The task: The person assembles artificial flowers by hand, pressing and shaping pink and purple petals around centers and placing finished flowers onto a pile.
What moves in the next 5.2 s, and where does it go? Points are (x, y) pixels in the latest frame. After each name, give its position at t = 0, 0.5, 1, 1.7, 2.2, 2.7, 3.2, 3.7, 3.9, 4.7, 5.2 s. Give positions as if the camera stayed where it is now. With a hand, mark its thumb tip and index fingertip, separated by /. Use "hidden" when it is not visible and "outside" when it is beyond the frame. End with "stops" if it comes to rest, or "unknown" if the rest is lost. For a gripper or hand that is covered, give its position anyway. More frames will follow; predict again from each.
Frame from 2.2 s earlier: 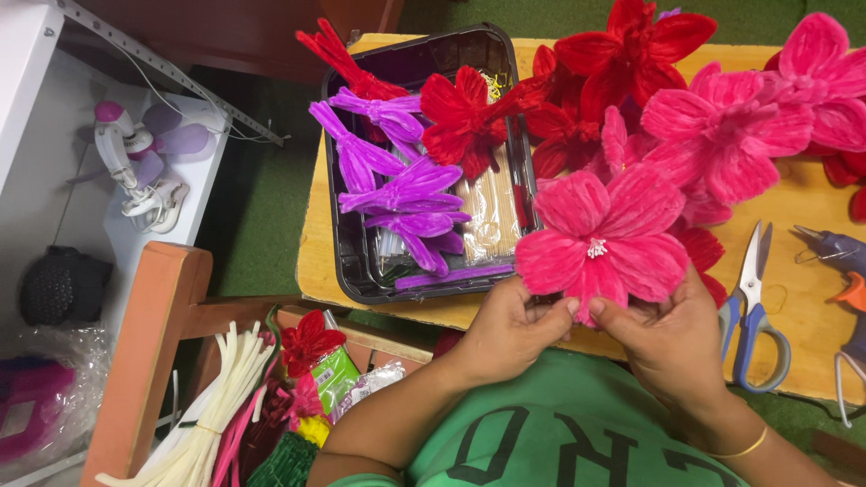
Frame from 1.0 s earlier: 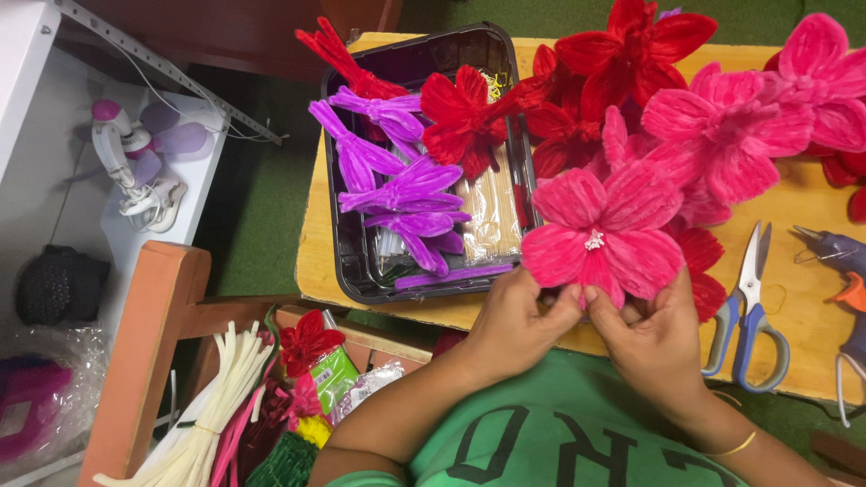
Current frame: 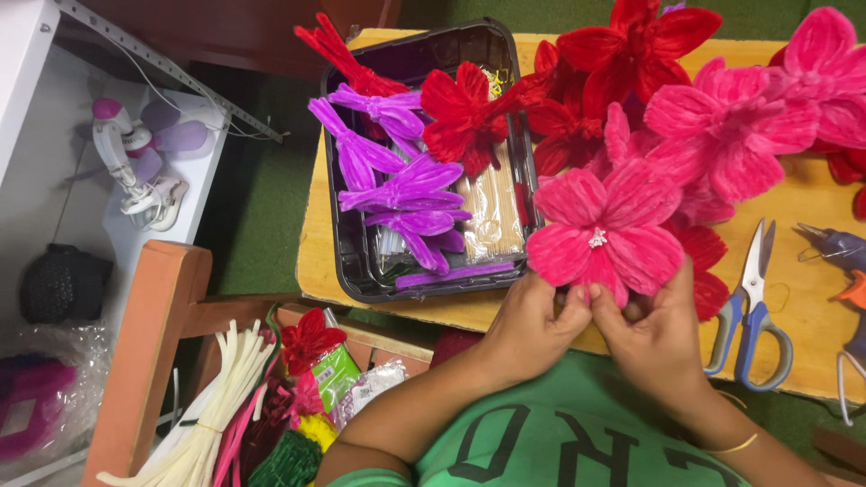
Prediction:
pink pipe-cleaner flower with white center: (599, 237) (605, 236) (602, 232) (612, 232) (603, 236) (618, 221) (609, 225) (601, 222) (601, 226) (596, 242) (611, 243)
left hand: (585, 293)/(559, 313) (585, 287)/(561, 320) (593, 286)/(565, 317) (595, 290)/(599, 295) (588, 283)/(595, 296) (593, 283)/(592, 284) (594, 292)/(592, 288) (595, 282)/(590, 278) (596, 290)/(598, 292) (568, 317)/(579, 260) (609, 305)/(607, 291)
right hand: (594, 290)/(634, 247) (601, 288)/(648, 257) (601, 288)/(649, 270) (600, 291)/(648, 251) (593, 293)/(633, 259) (623, 291)/(637, 240) (622, 290)/(621, 251) (605, 284)/(636, 244) (606, 286)/(632, 245) (645, 262)/(647, 272) (622, 298)/(625, 301)

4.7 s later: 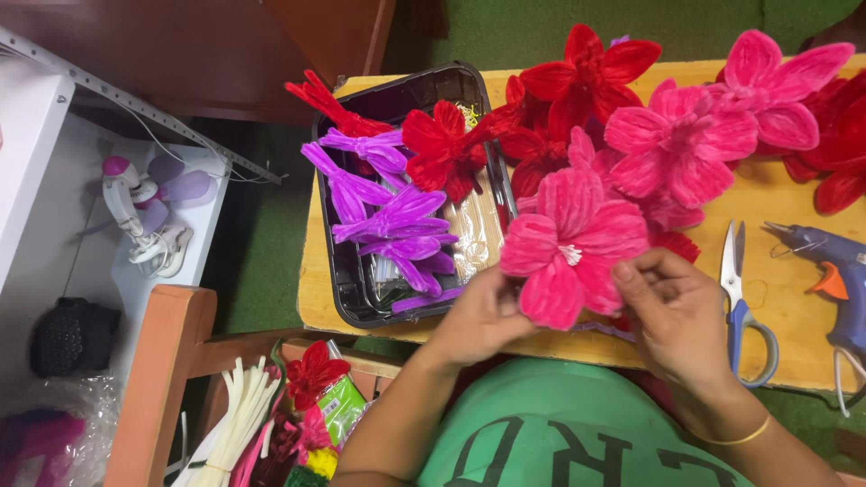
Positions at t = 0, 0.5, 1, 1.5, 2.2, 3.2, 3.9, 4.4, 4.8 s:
pink pipe-cleaner flower with white center: (571, 252) (582, 251) (584, 256) (588, 260) (586, 256) (580, 259) (590, 262) (601, 261) (605, 260)
left hand: (551, 324)/(556, 270) (583, 308)/(580, 296) (581, 304)/(577, 298) (570, 316)/(567, 311) (577, 313)/(587, 302) (577, 321)/(576, 303) (578, 324)/(579, 309) (567, 315)/(573, 294) (571, 321)/(569, 303)
right hand: (619, 267)/(623, 276) (599, 302)/(603, 304) (592, 301)/(591, 301) (594, 302)/(577, 309) (592, 296)/(590, 295) (577, 306)/(584, 304) (577, 307)/(577, 305) (586, 306)/(581, 290) (578, 312)/(575, 297)

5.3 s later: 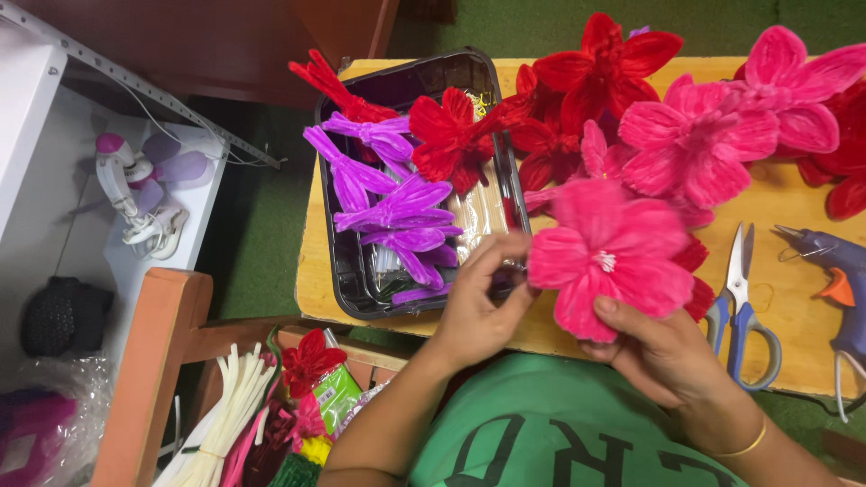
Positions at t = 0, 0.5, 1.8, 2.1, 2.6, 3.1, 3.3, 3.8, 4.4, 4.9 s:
pink pipe-cleaner flower with white center: (609, 260) (611, 264) (608, 267) (600, 264) (601, 282) (594, 279) (595, 285) (605, 259) (610, 259) (614, 259)
left hand: (543, 280)/(543, 253) (595, 302)/(593, 266) (596, 297)/(631, 305) (586, 287)/(607, 306) (584, 304)/(625, 337) (574, 305)/(598, 313) (576, 305)/(586, 326) (585, 265)/(628, 319) (593, 270)/(613, 323) (588, 305)/(597, 323)
right hand: (597, 305)/(598, 293) (592, 341)/(645, 261) (616, 296)/(639, 238) (637, 277)/(629, 263) (645, 331)/(625, 282) (663, 311)/(630, 273) (656, 317)/(617, 281) (645, 268)/(660, 244) (643, 276)/(631, 260) (640, 314)/(616, 281)

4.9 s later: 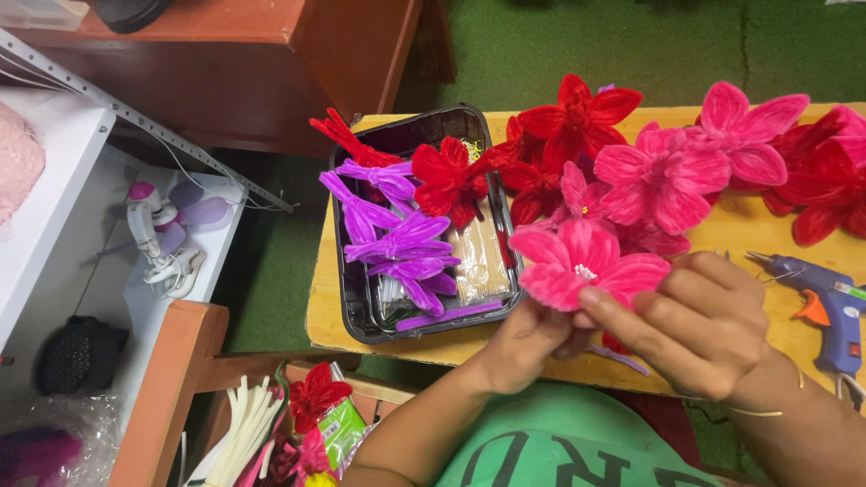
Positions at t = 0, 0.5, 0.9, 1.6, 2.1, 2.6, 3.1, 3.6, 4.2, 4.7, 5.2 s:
pink pipe-cleaner flower with white center: (585, 272) (583, 269) (588, 264) (573, 272) (572, 266) (585, 275) (589, 275) (592, 290) (593, 306) (579, 294) (579, 310)
left hand: (566, 315)/(578, 334) (582, 310)/(599, 300) (575, 289)/(587, 324) (568, 300)/(563, 341) (576, 295)/(573, 328) (584, 304)/(571, 334) (581, 291)/(588, 338) (589, 314)/(574, 349) (582, 308)/(579, 331) (508, 307)/(510, 313) (519, 318)/(518, 316)
right hand: (604, 315)/(583, 288) (576, 355)/(572, 282) (618, 297)/(603, 276) (580, 329)/(571, 268) (591, 300)/(591, 281) (611, 299)/(594, 302) (624, 310)/(624, 283) (648, 316)/(630, 295) (636, 321)/(613, 309) (621, 332)/(618, 360) (638, 288)/(622, 306)

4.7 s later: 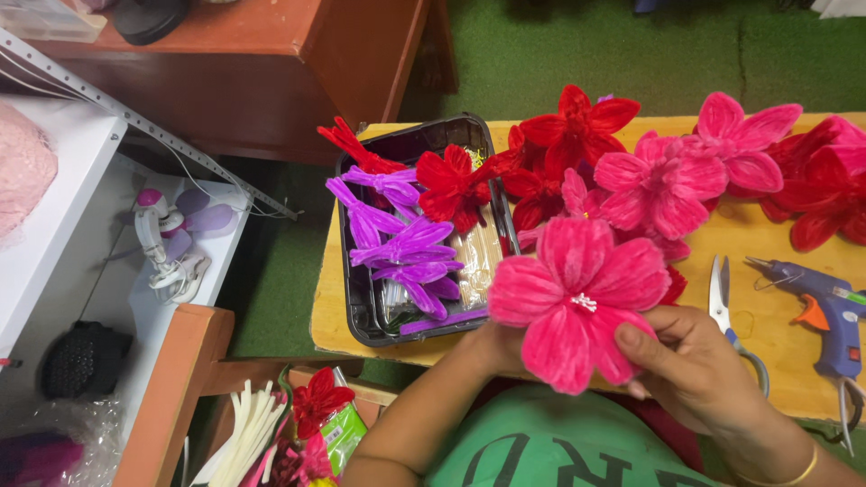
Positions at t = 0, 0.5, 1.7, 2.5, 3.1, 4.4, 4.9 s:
pink pipe-cleaner flower with white center: (580, 300) (580, 317) (581, 293) (583, 304) (571, 293) (375, 165) (427, 155)
left hand: (511, 314)/(512, 320) (521, 325)/(520, 324) (522, 339)/(515, 322) (587, 333)/(570, 298) (552, 323)/(561, 292) (373, 198)/(358, 167) (410, 137)/(396, 138)
right hand: (621, 337)/(618, 364) (638, 294)/(622, 312) (616, 360)/(605, 372) (612, 384)/(596, 381) (649, 307)/(649, 315) (672, 410)/(682, 425) unknown

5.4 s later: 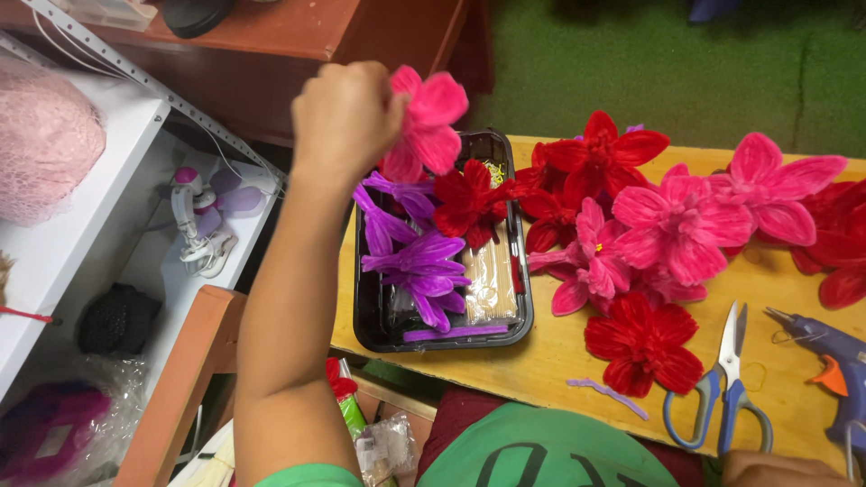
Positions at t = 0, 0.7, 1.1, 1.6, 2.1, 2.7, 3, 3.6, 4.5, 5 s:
pink pipe-cleaner flower with white center: (419, 124) (450, 155) (440, 159) (614, 186) (653, 213) (606, 223) stops
red pipe-cleaner flower with broad petals: (641, 344) (640, 334) (655, 345) (654, 317) stops
small red pipe-cleaner flower: (472, 202) (472, 202) (472, 202) (472, 202) (472, 202) (477, 189) (477, 156) (468, 159) stops
red pipe-cleaner petal bundle: (372, 152) (372, 152) (372, 152) (372, 152) (372, 152) (372, 152) (372, 152) (372, 152) (390, 167) (388, 193)
left hand: (400, 100)/(378, 105) (458, 162)/(444, 116) (441, 137)/(423, 111) (584, 183)/(585, 166) (596, 212)/(590, 195) (498, 216)/(495, 178) (467, 142)/(465, 140) (419, 187)/(427, 174) (395, 175)/(410, 156) (380, 233)/(379, 180)

